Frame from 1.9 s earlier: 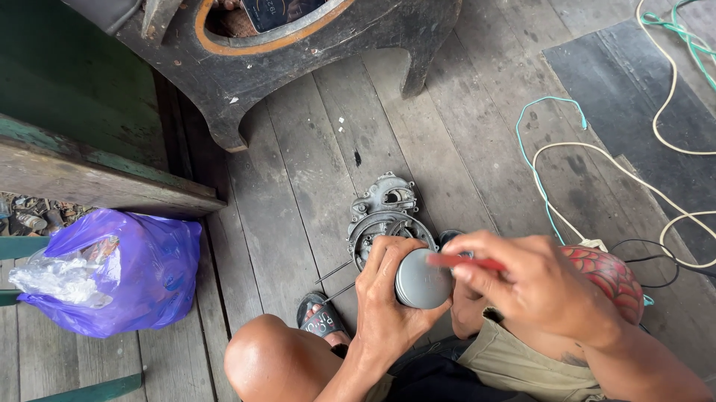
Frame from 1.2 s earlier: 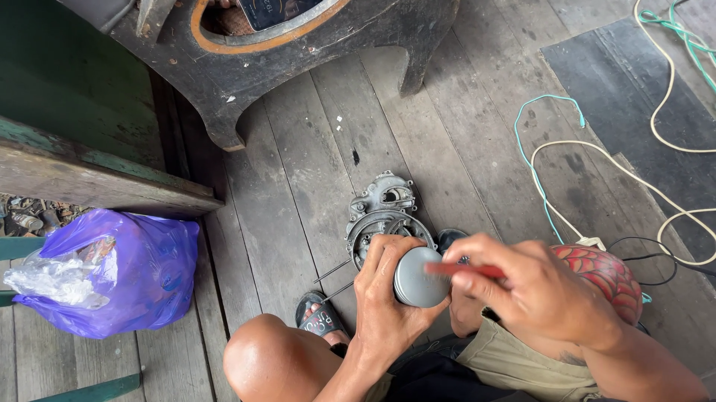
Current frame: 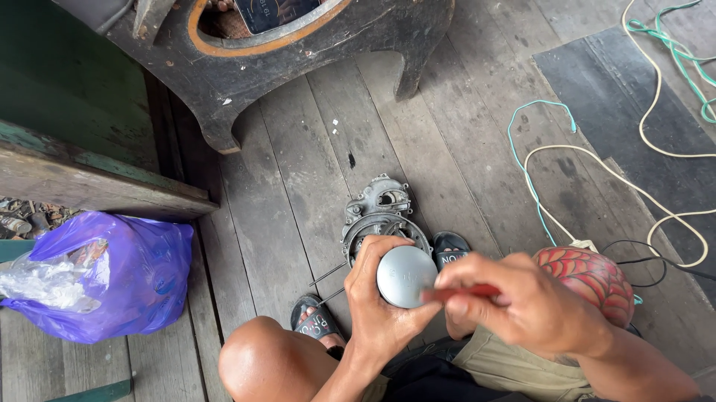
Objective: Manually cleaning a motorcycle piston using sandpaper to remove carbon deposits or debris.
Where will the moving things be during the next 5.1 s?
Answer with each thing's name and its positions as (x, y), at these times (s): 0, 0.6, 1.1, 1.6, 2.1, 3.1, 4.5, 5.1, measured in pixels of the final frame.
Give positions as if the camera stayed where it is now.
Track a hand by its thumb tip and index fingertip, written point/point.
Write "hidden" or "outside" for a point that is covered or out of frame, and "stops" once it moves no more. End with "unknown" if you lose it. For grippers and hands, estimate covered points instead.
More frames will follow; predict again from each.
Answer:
silver motorcycle piston: (406, 277) (413, 282) (420, 285) (423, 284) (428, 284) (428, 278) (425, 277) (414, 274)
small red-handled wire brush: (461, 293) (469, 266) (468, 267) (467, 263) (460, 283) (446, 300) (457, 292) (450, 302)
left hand: (437, 289)/(410, 246) (438, 292)/(416, 248) (443, 293)/(421, 251) (444, 292)/(425, 250) (439, 294)/(432, 249) (443, 293)/(431, 245) (448, 296)/(429, 249) (443, 288)/(418, 249)
right hand: (453, 300)/(447, 279) (458, 290)/(451, 272) (459, 290)/(449, 268) (457, 284)/(448, 263) (455, 298)/(444, 278) (448, 301)/(436, 285) (456, 299)/(440, 285) (451, 304)/(441, 291)

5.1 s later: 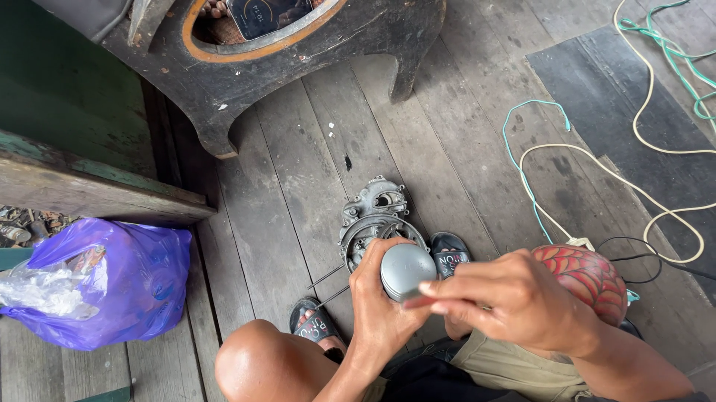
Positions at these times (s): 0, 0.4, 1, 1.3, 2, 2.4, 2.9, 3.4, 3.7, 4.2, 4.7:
silver motorcycle piston: (408, 274) (408, 274) (413, 280) (415, 281) (414, 282) (412, 281) (412, 283) (414, 300) (418, 290) (417, 271) (416, 297)
small red-handled wire brush: (443, 300) (454, 277) (450, 301) (453, 300) (459, 277) (456, 295) (465, 281) (469, 286) (465, 292) (443, 289) (486, 295)
left hand: (437, 287)/(412, 249) (444, 290)/(413, 251) (442, 290)/(415, 252) (457, 295)/(419, 251) (445, 290)/(415, 250) (441, 291)/(415, 250) (450, 294)/(419, 254) (406, 291)/(426, 250) (447, 325)/(417, 254) (430, 291)/(396, 239) (438, 337)/(441, 279)
right hand: (445, 303)/(434, 290) (448, 292)/(440, 279) (447, 309)/(434, 293) (448, 312)/(436, 293) (449, 297)/(438, 279) (451, 301)/(438, 279) (456, 293)/(443, 272) (460, 301)/(440, 271) (455, 312)/(430, 274) (434, 299)/(411, 251) (472, 312)/(438, 279)

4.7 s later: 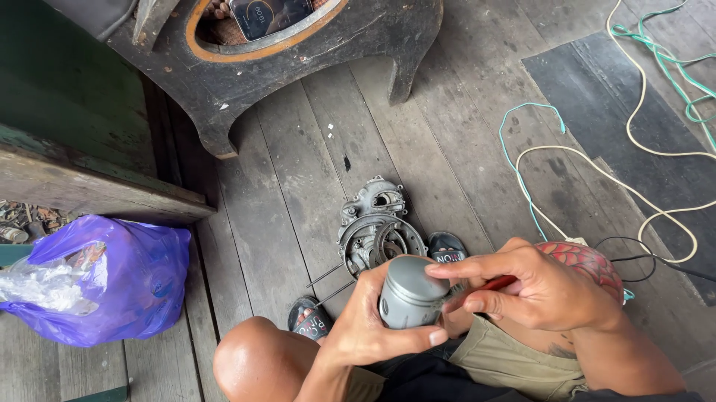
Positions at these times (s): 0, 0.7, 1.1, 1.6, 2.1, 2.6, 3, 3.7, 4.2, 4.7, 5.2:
silver motorcycle piston: (413, 293) (409, 290) (426, 327) (411, 270) (434, 364) (432, 302) (405, 297) (418, 312) (422, 313) (412, 281) (412, 281)
small red-handled wire brush: (481, 289) (470, 293) (481, 330) (437, 288) (490, 376) (474, 276) (470, 289) (475, 290) (472, 291) (450, 287) (449, 276)
left hand: (434, 331)/(438, 275) (437, 322)/(430, 268) (440, 375)/(447, 329) (426, 289)/(390, 242) outside/(455, 362) (442, 310)/(437, 269) (435, 327)/(424, 269) (426, 323)/(442, 286) (429, 321)/(450, 285) (436, 301)/(407, 264) (438, 293)/(401, 254)
right hand: (468, 306)/(434, 274) (450, 308)/(422, 273) (474, 355)/(446, 324) (427, 299)/(417, 259) (493, 386)/(455, 361) (465, 281)/(451, 262) (459, 300)/(452, 290) (463, 300)/(443, 252) (462, 296)/(441, 260) (442, 301)/(419, 260) (442, 290)/(418, 259)

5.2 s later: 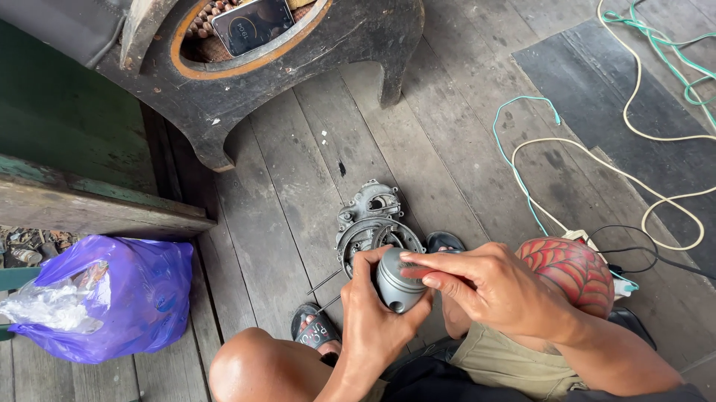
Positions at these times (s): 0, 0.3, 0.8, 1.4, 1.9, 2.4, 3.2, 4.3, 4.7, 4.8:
silver motorcycle piston: (403, 280) (400, 278) (406, 282) (399, 271) (394, 270) (404, 273) (395, 285) (421, 297) (390, 275) (391, 275)
small red-handled wire brush: (436, 274) (435, 292) (434, 266) (440, 284) (440, 280) (438, 272) (450, 287) (437, 260) (448, 284) (445, 286)
left hand: (429, 292)/(390, 254) (425, 299)/(387, 254) (432, 290)/(392, 256) (422, 296)/(395, 238) (419, 286)/(380, 240) (411, 285)/(386, 245) (419, 298)/(373, 250) (436, 310)/(410, 255) (419, 290)/(392, 247) (417, 293)/(391, 244)
right hand: (430, 288)/(405, 258) (427, 309)/(396, 256) (427, 279)/(402, 253) (432, 293)/(401, 237) (429, 290)/(401, 239) (426, 281)/(402, 237) (436, 298)/(403, 247) (425, 268)/(402, 243) (439, 290)/(406, 241) (434, 294)/(402, 243)

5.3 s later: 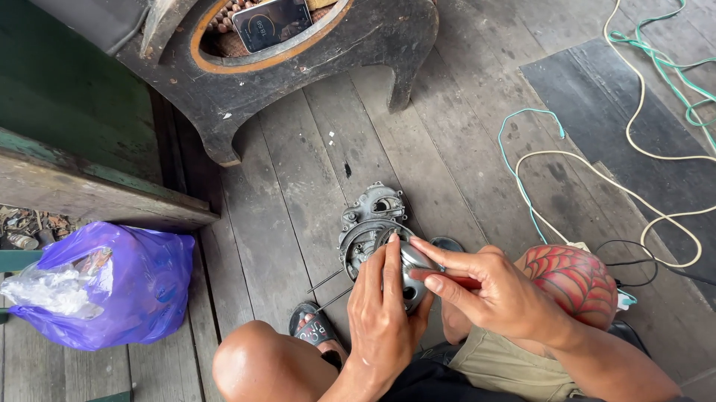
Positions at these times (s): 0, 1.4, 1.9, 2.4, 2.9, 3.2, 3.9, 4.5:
small red-handled wire brush: (447, 278) (467, 274) (459, 280) (465, 290) (467, 287) (456, 285) (445, 296) (456, 274)
left hand: (431, 287)/(394, 238) (403, 288)/(404, 234) (434, 294)/(403, 237) (430, 309)/(416, 248) (432, 306)/(413, 247) (425, 292)/(399, 234) (386, 258)/(413, 234) (377, 256)/(416, 238)
right hand: (434, 287)/(415, 245) (454, 282)/(425, 237) (444, 286)/(423, 249) (447, 295)/(426, 257) (448, 295)/(425, 257) (444, 295)/(448, 283) (437, 300)/(442, 286) (443, 287)/(446, 275)

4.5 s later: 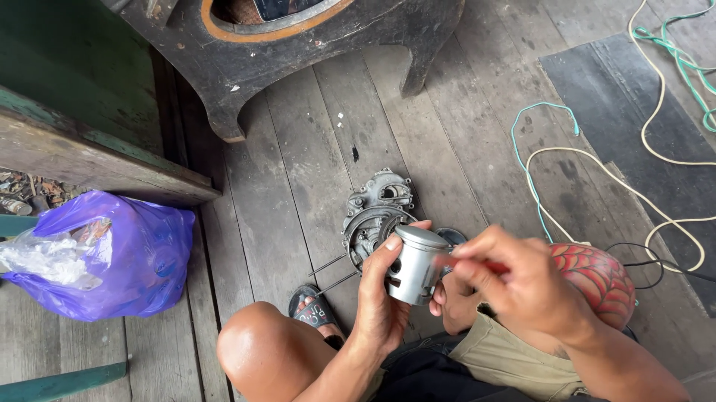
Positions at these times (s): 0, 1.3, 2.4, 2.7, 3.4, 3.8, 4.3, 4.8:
silver motorcycle piston: (416, 265) (414, 262) (415, 265) (418, 268) (418, 267) (427, 264) (442, 264) (438, 274)
small red-handled wire brush: (472, 265) (451, 290) (483, 257) (479, 268) (486, 257) (486, 267) (472, 270) (484, 279)
left hand: (392, 241)/(431, 226) (389, 239)/(427, 226) (389, 241)/(431, 226) (391, 244)/(433, 227) (395, 243)/(435, 228) (447, 282)/(432, 224) (448, 284)/(427, 221) (456, 294)/(428, 223)
right hand: (457, 277)/(461, 264) (443, 293)/(446, 281) (460, 277)/(463, 258) (455, 285)/(456, 268) (466, 273)/(467, 256) (468, 274)/(471, 253) (457, 278)/(444, 225) (464, 287)/(448, 224)

